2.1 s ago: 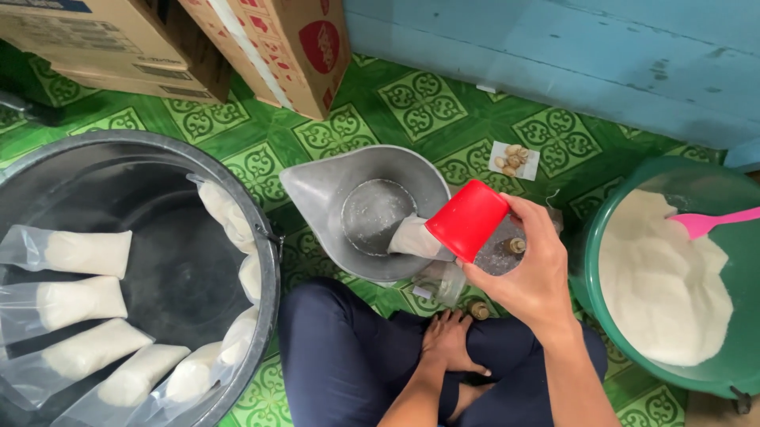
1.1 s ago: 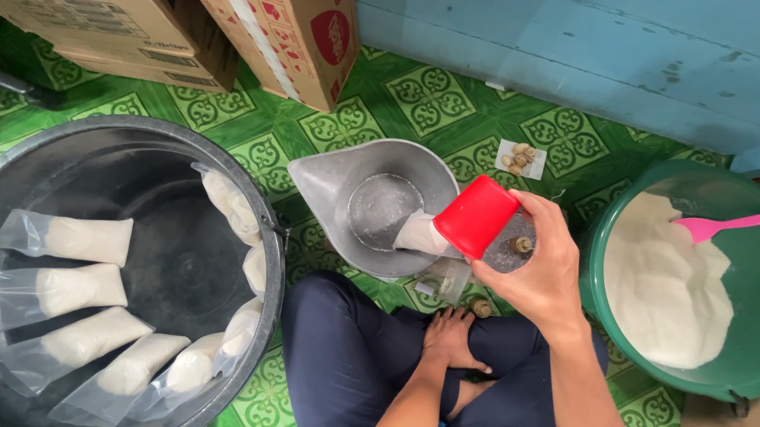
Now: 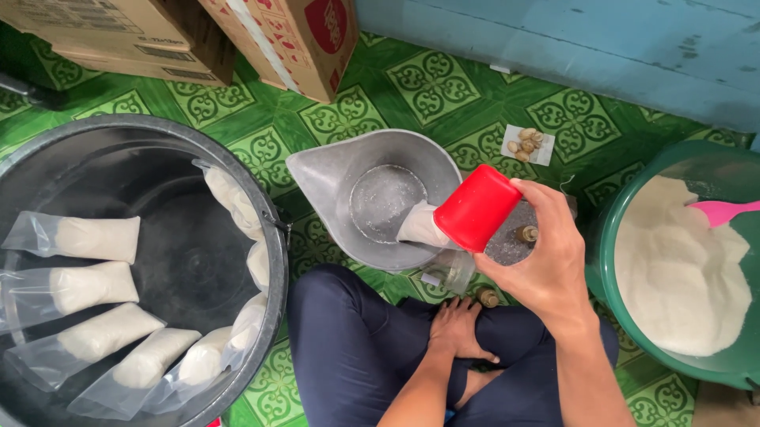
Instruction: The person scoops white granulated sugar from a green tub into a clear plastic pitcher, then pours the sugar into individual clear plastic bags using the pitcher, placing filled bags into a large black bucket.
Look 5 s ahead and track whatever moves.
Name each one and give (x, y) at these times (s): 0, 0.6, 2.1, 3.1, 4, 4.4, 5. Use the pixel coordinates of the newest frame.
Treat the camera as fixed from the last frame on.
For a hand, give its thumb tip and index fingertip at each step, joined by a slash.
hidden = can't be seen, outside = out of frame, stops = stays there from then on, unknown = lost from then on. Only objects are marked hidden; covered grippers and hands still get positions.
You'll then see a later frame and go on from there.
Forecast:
red plastic cup: (477, 209) (502, 206) (662, 251) (667, 254) (494, 207) (485, 206) (481, 204)
right hand: (481, 251)/(515, 183) (511, 242)/(533, 191) (639, 261)/(690, 254) (668, 283)/(699, 256) (490, 249)/(534, 185) (488, 251)/(523, 183) (485, 247)/(521, 178)

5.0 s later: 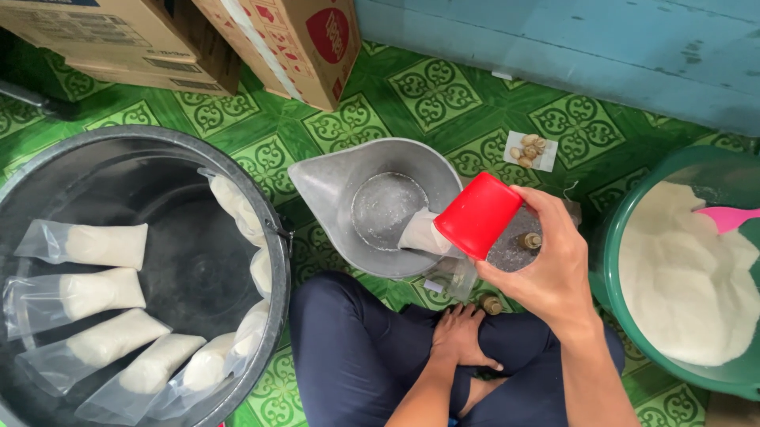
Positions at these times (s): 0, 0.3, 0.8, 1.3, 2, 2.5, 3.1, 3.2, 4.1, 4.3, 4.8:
red plastic cup: (479, 216) (478, 216) (477, 217) (476, 216) (494, 207) (483, 213) (475, 216) (474, 216) (561, 217) (644, 237) (698, 270)
right hand: (483, 258)/(517, 191) (483, 258)/(515, 191) (482, 260)/(514, 189) (482, 258)/(512, 190) (492, 256)/(535, 189) (486, 257)/(522, 191) (480, 259)/(513, 191) (479, 260)/(512, 191) (572, 253)/(597, 201) (650, 270)/(675, 234) (661, 286)/(742, 277)

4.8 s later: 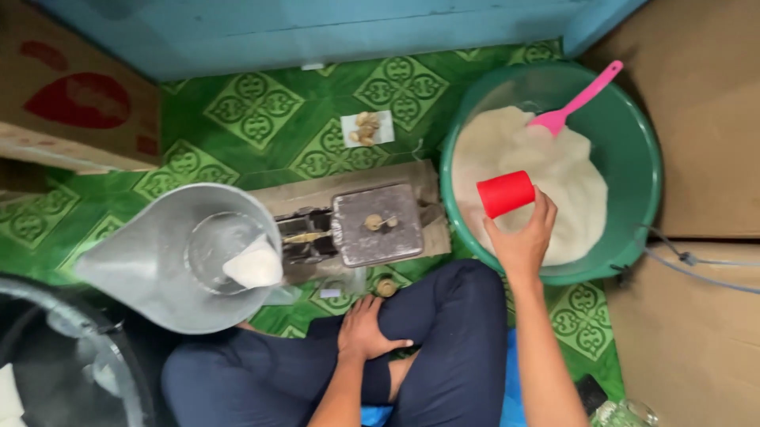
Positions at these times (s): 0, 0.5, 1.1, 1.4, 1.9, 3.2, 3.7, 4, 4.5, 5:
red plastic cup: (506, 193) (495, 194) (516, 195) (520, 195) (407, 200) (275, 231) (282, 228) (310, 213) (447, 193) (489, 198)
right hand: (488, 218)/(534, 187) (485, 215)/(528, 184) (516, 213)/(542, 196) (523, 216)/(545, 195) (399, 240)/(419, 189) (246, 291)/(218, 225) (249, 288)/(231, 218) (284, 267)/(291, 200) (445, 222)/(455, 182) (486, 219)/(515, 191)

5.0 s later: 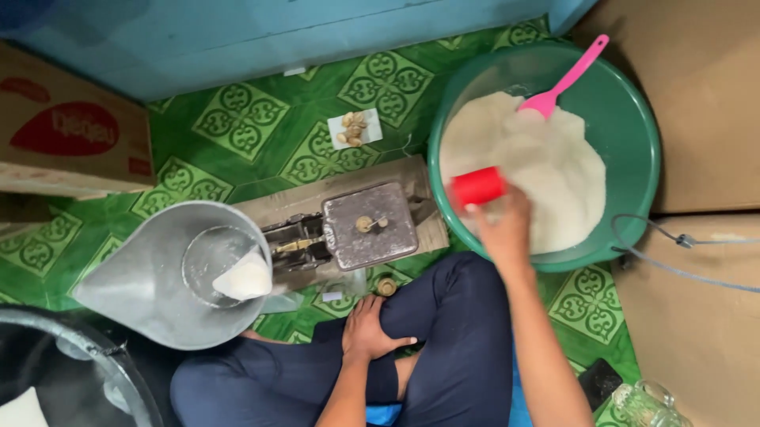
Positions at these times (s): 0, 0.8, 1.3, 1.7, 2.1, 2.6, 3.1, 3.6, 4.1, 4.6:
clear plastic bag of sugar: (245, 278) (245, 278) (245, 278) (245, 278) (252, 277) (268, 262) (223, 261) (244, 263) (251, 267) (248, 273)
left hand: (412, 340)/(382, 299) (340, 328)/(329, 335) (342, 327)/(338, 327) (364, 348)/(353, 335) (214, 324)/(205, 318) (227, 296)/(224, 272) (164, 290)/(174, 260) (206, 299)/(209, 266) (226, 297)/(221, 266) (284, 292)/(247, 274)
right hand: (472, 210)/(499, 179) (481, 210)/(498, 187) (474, 213)/(488, 192) (470, 219)/(479, 200) (460, 223)/(470, 203) (456, 220)/(464, 202) (455, 219)/(464, 200) (457, 217)/(465, 198) stops

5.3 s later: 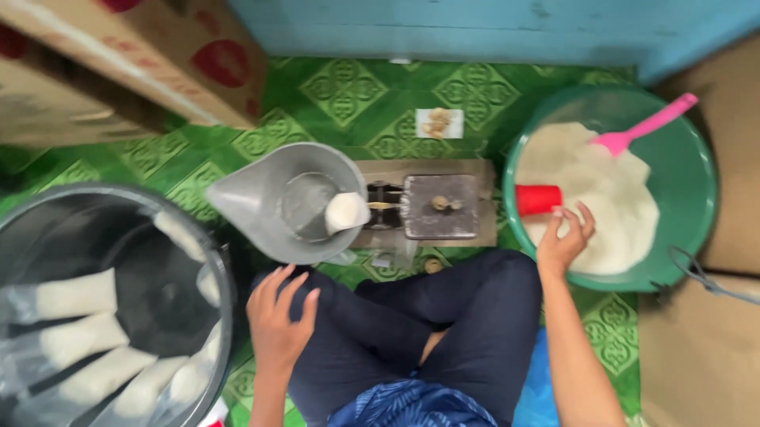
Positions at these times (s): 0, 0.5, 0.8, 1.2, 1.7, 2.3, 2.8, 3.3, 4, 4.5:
red plastic cup: (538, 199) (540, 195) (547, 200) (576, 210) (594, 222) (528, 205) (402, 180) (357, 177) stops
left hand: (314, 295)/(304, 277) (332, 332)/(279, 310) (334, 329)/(282, 306) (337, 328)/(284, 304) (334, 327)/(282, 304) (335, 330)/(280, 311) (335, 325)/(278, 303) stops
right hand: (555, 216)/(555, 211) (530, 206)/(569, 189) (536, 212)/(573, 195) (571, 224)/(610, 208) (595, 238)/(619, 225) (531, 224)/(557, 198) (396, 213)/(418, 160) (347, 210)/(360, 154) (344, 213)/(354, 155) (341, 213)/(350, 156)

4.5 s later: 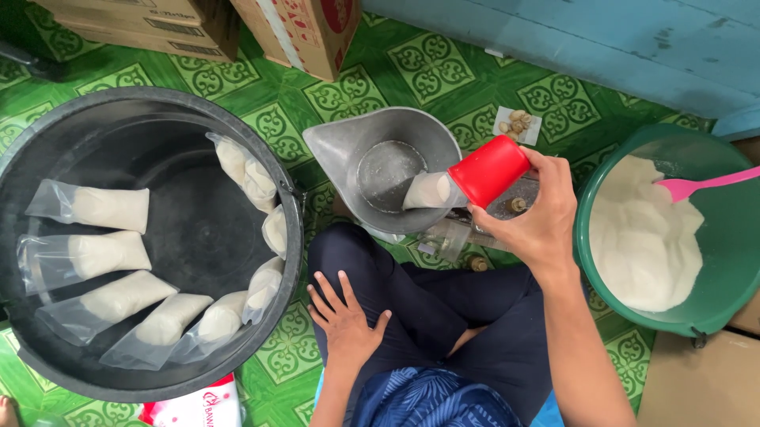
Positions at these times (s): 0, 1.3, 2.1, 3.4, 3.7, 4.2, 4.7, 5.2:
red plastic cup: (489, 171) (483, 172) (483, 170) (487, 174) (501, 179) (641, 238) (650, 262) (624, 257)
left hand: (388, 311)/(338, 276) (388, 311)/(338, 275) (387, 311)/(337, 276) (387, 312)/(338, 277) (387, 313)/(337, 277) (381, 322)/(333, 287) (384, 322)/(341, 286) (394, 325)/(352, 288)
right hand: (477, 205)/(520, 150) (474, 206)/(515, 149) (473, 204)/(514, 149) (474, 207)/(517, 157) (500, 203)/(531, 165) (637, 259)/(672, 242) (631, 273)/(679, 264) (610, 273)/(651, 261)

